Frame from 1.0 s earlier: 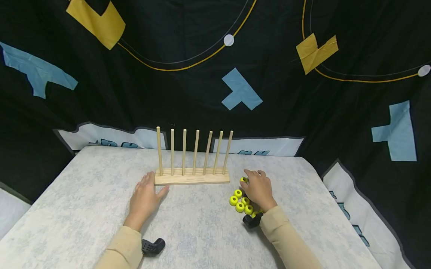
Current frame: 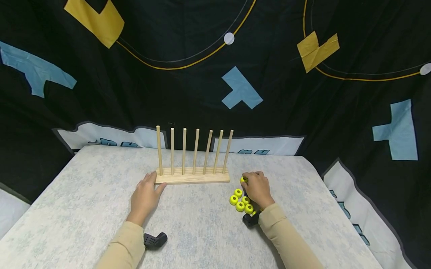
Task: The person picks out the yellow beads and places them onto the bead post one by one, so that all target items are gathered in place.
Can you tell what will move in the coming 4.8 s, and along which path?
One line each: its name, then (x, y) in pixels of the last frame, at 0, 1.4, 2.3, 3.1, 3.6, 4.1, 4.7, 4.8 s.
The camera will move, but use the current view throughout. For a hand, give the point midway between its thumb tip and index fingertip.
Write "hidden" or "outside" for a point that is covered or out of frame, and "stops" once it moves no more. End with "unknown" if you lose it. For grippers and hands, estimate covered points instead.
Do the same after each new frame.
yellow bead: (243, 180) (214, 159) (188, 123) (159, 123) (161, 173) stops
right hand: (236, 178) (207, 159) (183, 122) (155, 123) (153, 124) (161, 122) (195, 134) (202, 136)

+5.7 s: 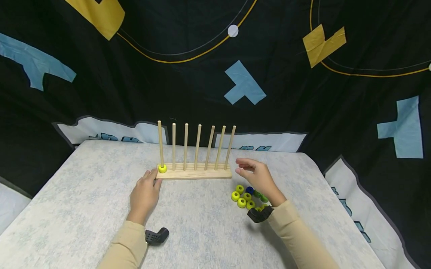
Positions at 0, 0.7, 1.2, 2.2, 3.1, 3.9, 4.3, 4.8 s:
yellow bead: (240, 189) (240, 189) (239, 188) (235, 178) (204, 159) (197, 125) (185, 120) (165, 118)
right hand: (231, 165) (233, 185) (232, 185) (228, 178) (196, 159) (190, 124) (178, 120) (158, 118)

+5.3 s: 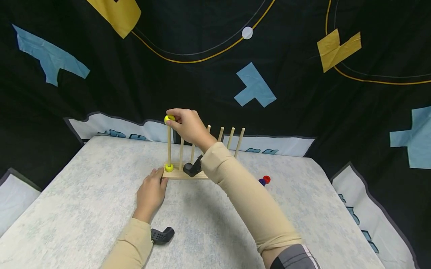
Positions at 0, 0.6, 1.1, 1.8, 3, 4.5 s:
yellow bead: (169, 120) (169, 164) stops
yellow bead: (242, 199) (242, 199) (242, 199) (242, 199) (242, 199) (229, 175)
right hand: (162, 119) (167, 119) (181, 122) (208, 137) (236, 184) (221, 175)

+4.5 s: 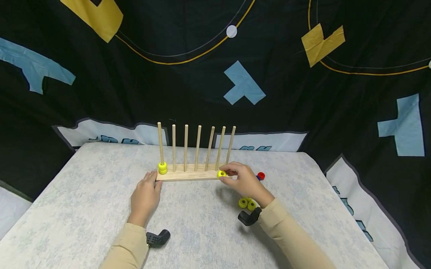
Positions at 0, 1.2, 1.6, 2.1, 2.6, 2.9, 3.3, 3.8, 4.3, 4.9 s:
yellow bead: (222, 174) (203, 127) (199, 120) (175, 118) (160, 119) (158, 125) (162, 161) stops
right hand: (214, 174) (197, 127) (193, 119) (170, 117) (155, 118) (153, 122) (161, 123) (190, 130) (214, 150) (233, 166)

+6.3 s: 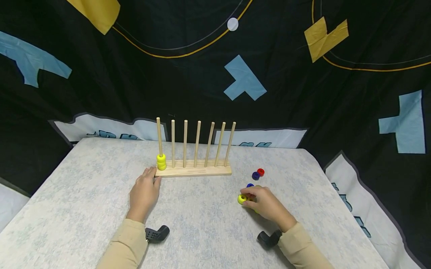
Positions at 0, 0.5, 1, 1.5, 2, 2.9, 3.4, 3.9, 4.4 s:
yellow bead: (242, 199) (240, 199) (240, 199) (238, 196) (230, 183) (207, 133) (190, 117) (171, 115) (160, 115)
right hand: (235, 198) (233, 197) (233, 199) (231, 195) (222, 183) (202, 132) (185, 116) (165, 114) (154, 115)

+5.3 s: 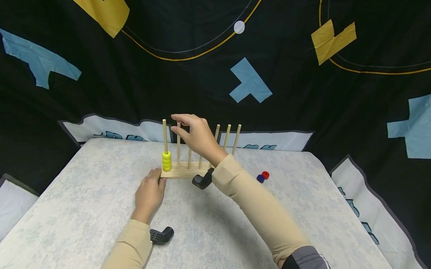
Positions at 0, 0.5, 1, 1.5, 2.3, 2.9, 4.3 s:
yellow bead: (250, 197) (250, 197) (250, 197) (250, 197) (251, 196) (246, 195) (220, 157)
right hand: (167, 124) (194, 137) (226, 154) (239, 179) (243, 192) (238, 193) (212, 159)

